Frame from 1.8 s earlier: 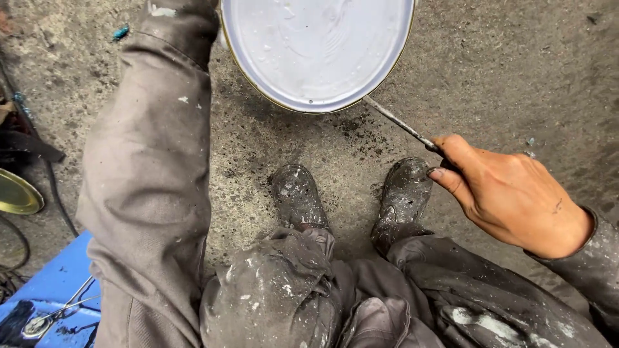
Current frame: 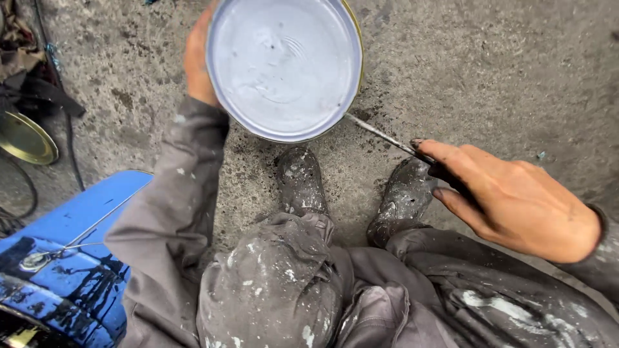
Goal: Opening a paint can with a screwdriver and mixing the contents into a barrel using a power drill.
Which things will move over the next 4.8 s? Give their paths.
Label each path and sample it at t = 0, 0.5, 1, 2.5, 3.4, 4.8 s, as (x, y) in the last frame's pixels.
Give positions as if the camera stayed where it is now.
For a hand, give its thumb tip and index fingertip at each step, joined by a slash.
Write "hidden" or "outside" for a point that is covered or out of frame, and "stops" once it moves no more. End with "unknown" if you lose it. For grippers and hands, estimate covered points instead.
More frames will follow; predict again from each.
small blue paint can: (288, 66) (295, 62) (300, 59) (311, 57) (312, 55) (360, 55)
round white can lid with gold underside: (282, 63) (291, 61) (298, 60) (253, 69) (251, 68) (309, 57)
black-handled screwdriver: (424, 158) (425, 160) (420, 164) (400, 114) (403, 136) (405, 118)
right hand: (438, 198)/(422, 138) (452, 212)/(433, 152) (445, 205)/(432, 159) (432, 127)/(406, 124) (419, 161)/(406, 138) (425, 144)/(424, 127)

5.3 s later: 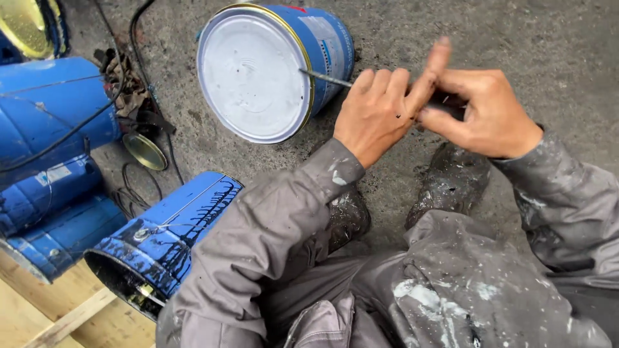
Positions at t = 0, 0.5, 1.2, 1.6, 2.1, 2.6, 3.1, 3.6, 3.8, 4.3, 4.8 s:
black-handled screwdriver: (382, 93) (406, 96) (406, 98) (408, 107) (396, 97) (364, 74) (365, 67) (363, 64) (369, 64) (362, 49) (348, 32)
left hand: (418, 94)/(448, 57) (423, 96)/(426, 69) (429, 93)/(426, 70) (429, 94)/(427, 88) (412, 71)/(406, 71) (395, 64)/(390, 63) (399, 58)/(396, 49) (392, 57)/(384, 58) (390, 54)/(386, 55) (383, 45)/(375, 43) (380, 25)/(375, 26)
right hand: (427, 114)/(426, 98) (446, 114)/(444, 98) (448, 110)/(445, 99) (589, 91)/(553, 47) (522, 58)/(490, 27) (443, 67)/(431, 73) (445, 56)/(439, 69) (451, 42)/(441, 47) (476, 15)/(459, 9) (448, 30)/(424, 14) (437, 11)/(421, 23)

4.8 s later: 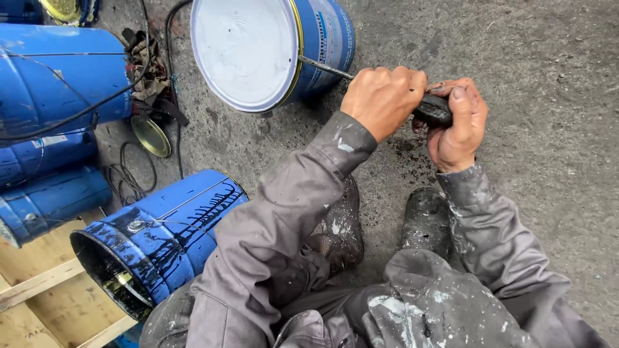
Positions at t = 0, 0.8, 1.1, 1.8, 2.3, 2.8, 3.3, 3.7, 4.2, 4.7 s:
small blue paint can: (314, 43) (314, 43) (314, 43) (301, 27) (296, 23) (291, 19) stops
round white can lid with gold underside: (245, 46) (245, 46) (245, 46) (246, 30) (233, 27) (215, 24) stops
black-handled screwdriver: (379, 86) (365, 66) (380, 53) outside (407, 72) (394, 106) (403, 106) (384, 102) (349, 74) (341, 61)
left hand: (410, 87)/(405, 86) (389, 71)/(385, 68) (412, 53)/(406, 50) outside unknown
right hand: (464, 88)/(447, 93) (457, 91)/(440, 61) (476, 72)/(453, 68) (406, 29)/(411, 17) (388, 108)/(392, 92) (417, 132)/(424, 106) (462, 120)/(467, 68) (460, 101)/(459, 52) (409, 77)/(400, 80) (558, 97)/(585, 46)

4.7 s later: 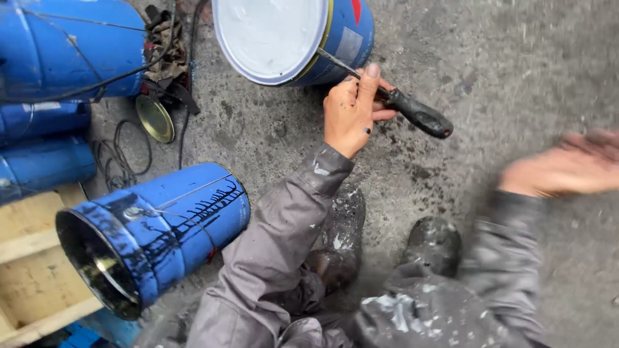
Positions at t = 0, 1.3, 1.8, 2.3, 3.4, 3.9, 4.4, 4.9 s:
small blue paint can: (337, 37) (350, 76) (355, 85) (357, 87) (367, 81) (372, 82) (341, 75) (365, 44)
round white can lid with gold underside: (270, 33) (301, 73) (295, 24) stops
black-handled screwdriver: (387, 94) (420, 171) (403, 162) (403, 160) (389, 146) (391, 157) (347, 140) (371, 112)
left hand: (363, 66)/(379, 87) (322, 125)/(326, 118) (320, 129)/(342, 129) (357, 151)/(325, 139) (381, 130)/(381, 136) (368, 122)/(382, 138) (354, 115)/(372, 131) (361, 74)/(372, 95)
right hand: (572, 167)/(602, 127) (428, 203)/(440, 177) (417, 196)/(429, 170) (420, 198)/(428, 173) (400, 172)/(411, 154) (413, 183)/(422, 161) (443, 165)/(450, 130) (405, 180)/(411, 133)

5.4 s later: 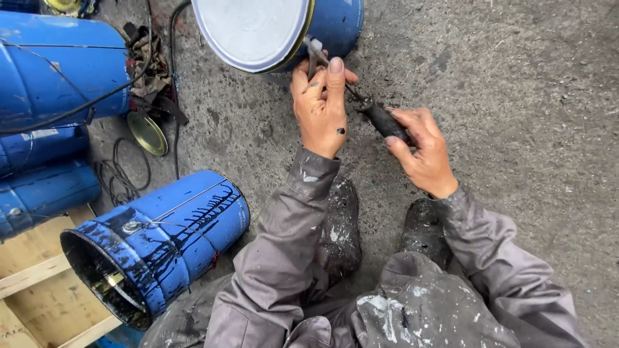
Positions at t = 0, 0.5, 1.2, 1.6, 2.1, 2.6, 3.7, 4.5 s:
small blue paint can: (324, 29) (325, 18) (323, 24) (323, 22) (326, 20) (325, 9) outside (309, 31)
black-handled screwdriver: (360, 100) (367, 91) (376, 81) (382, 70) (375, 77) (379, 67) (388, 63) (395, 75)
left hand: (335, 61)/(351, 75) (331, 52)/(349, 72) (354, 54)/(357, 64) (355, 50)/(350, 55) (356, 47)/(363, 57) (364, 44)/(368, 60) (346, 26)/(328, 47) (331, 60)/(321, 82)
right hand: (389, 138)/(392, 111) (399, 126)/(405, 101) (413, 121)/(417, 97) (416, 112)/(423, 89) (413, 113)/(421, 91) (433, 105)/(438, 85) (408, 99)/(413, 76) (430, 99)/(428, 73)

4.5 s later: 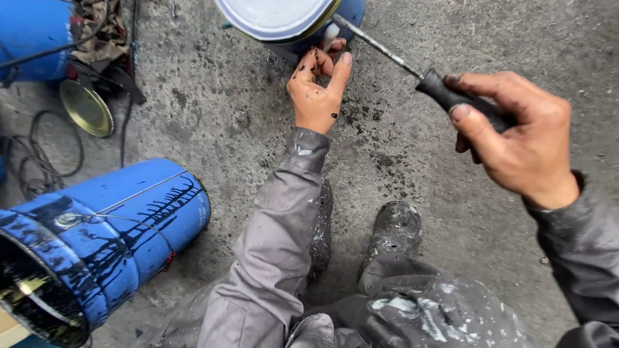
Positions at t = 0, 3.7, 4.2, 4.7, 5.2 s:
round white can lid with gold underside: (273, 15) hidden hidden outside (190, 108)
black-handled screwdriver: (424, 79) (414, 126) (428, 131) (420, 120) (395, 133)
right hand: (457, 106)/(457, 81) (429, 152)/(425, 140) (440, 156)/(437, 142) (434, 151)/(429, 138) (416, 160)/(409, 148)

